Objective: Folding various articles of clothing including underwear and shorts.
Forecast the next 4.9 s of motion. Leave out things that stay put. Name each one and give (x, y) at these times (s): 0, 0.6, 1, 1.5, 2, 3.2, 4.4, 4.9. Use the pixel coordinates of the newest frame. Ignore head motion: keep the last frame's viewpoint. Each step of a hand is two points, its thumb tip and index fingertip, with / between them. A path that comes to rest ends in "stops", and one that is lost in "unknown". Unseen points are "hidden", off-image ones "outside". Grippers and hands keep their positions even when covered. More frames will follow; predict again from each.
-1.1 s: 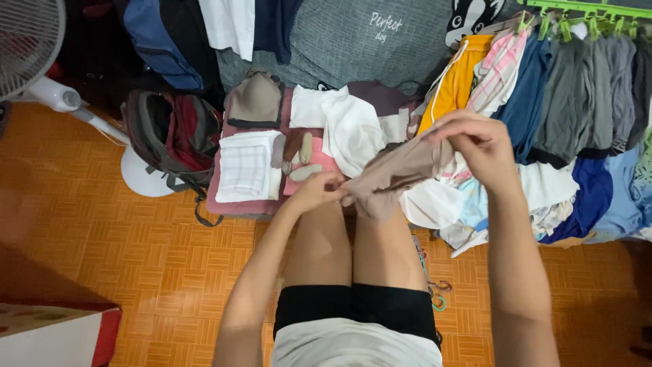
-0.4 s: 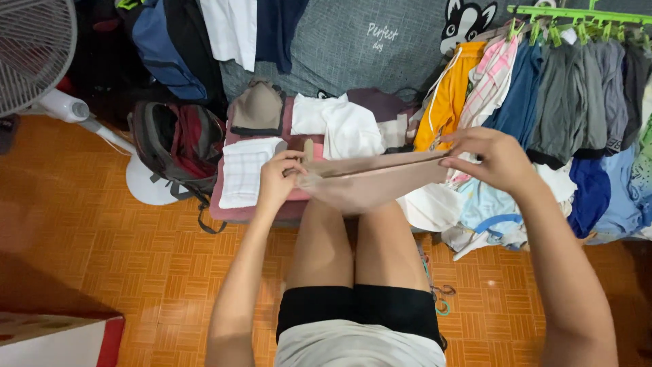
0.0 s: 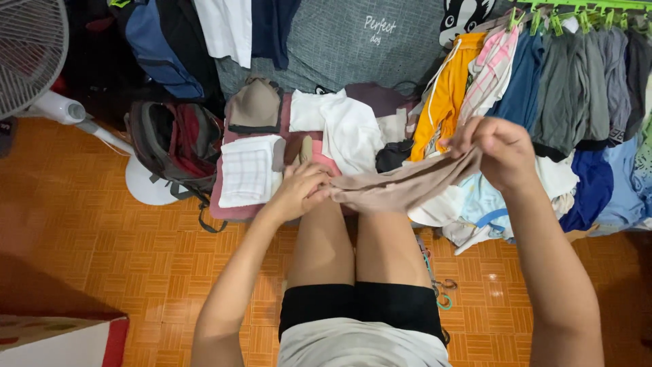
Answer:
beige underwear: (402, 188) (369, 200) (387, 207) (381, 204) (360, 176) (345, 227) (343, 221) (340, 208)
left hand: (330, 198)/(326, 185) (292, 187)/(264, 163) (315, 202)/(311, 188) (303, 201)/(290, 195) (287, 159)/(286, 149) (294, 265)/(297, 260) (307, 241)/(310, 241) (307, 224)/(302, 226)
right hand: (488, 139)/(483, 151) (443, 204)/(445, 203) (484, 178)/(491, 179) (486, 173)/(486, 171) (431, 151)/(432, 140) (402, 239)/(398, 231) (387, 225)/(382, 223) (379, 204)/(377, 198)

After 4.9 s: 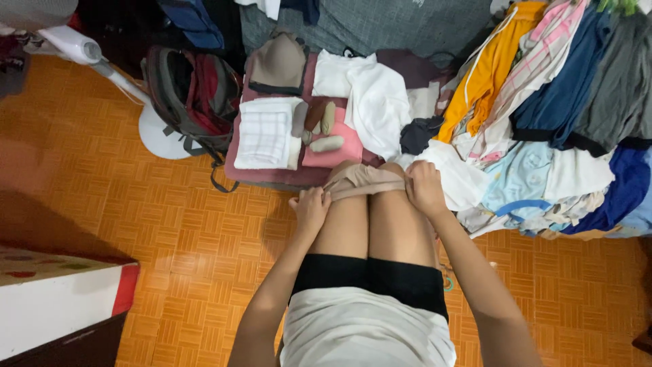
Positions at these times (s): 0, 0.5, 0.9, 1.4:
beige underwear: (365, 180) (365, 176) (370, 175) (359, 200)
left hand: (329, 193)/(324, 195) (338, 184)/(334, 185) (343, 189)/(343, 182) (341, 208)/(339, 207)
right hand: (406, 180)/(405, 174) (397, 170)/(401, 169) (402, 180)/(402, 170) (390, 157)/(387, 154)

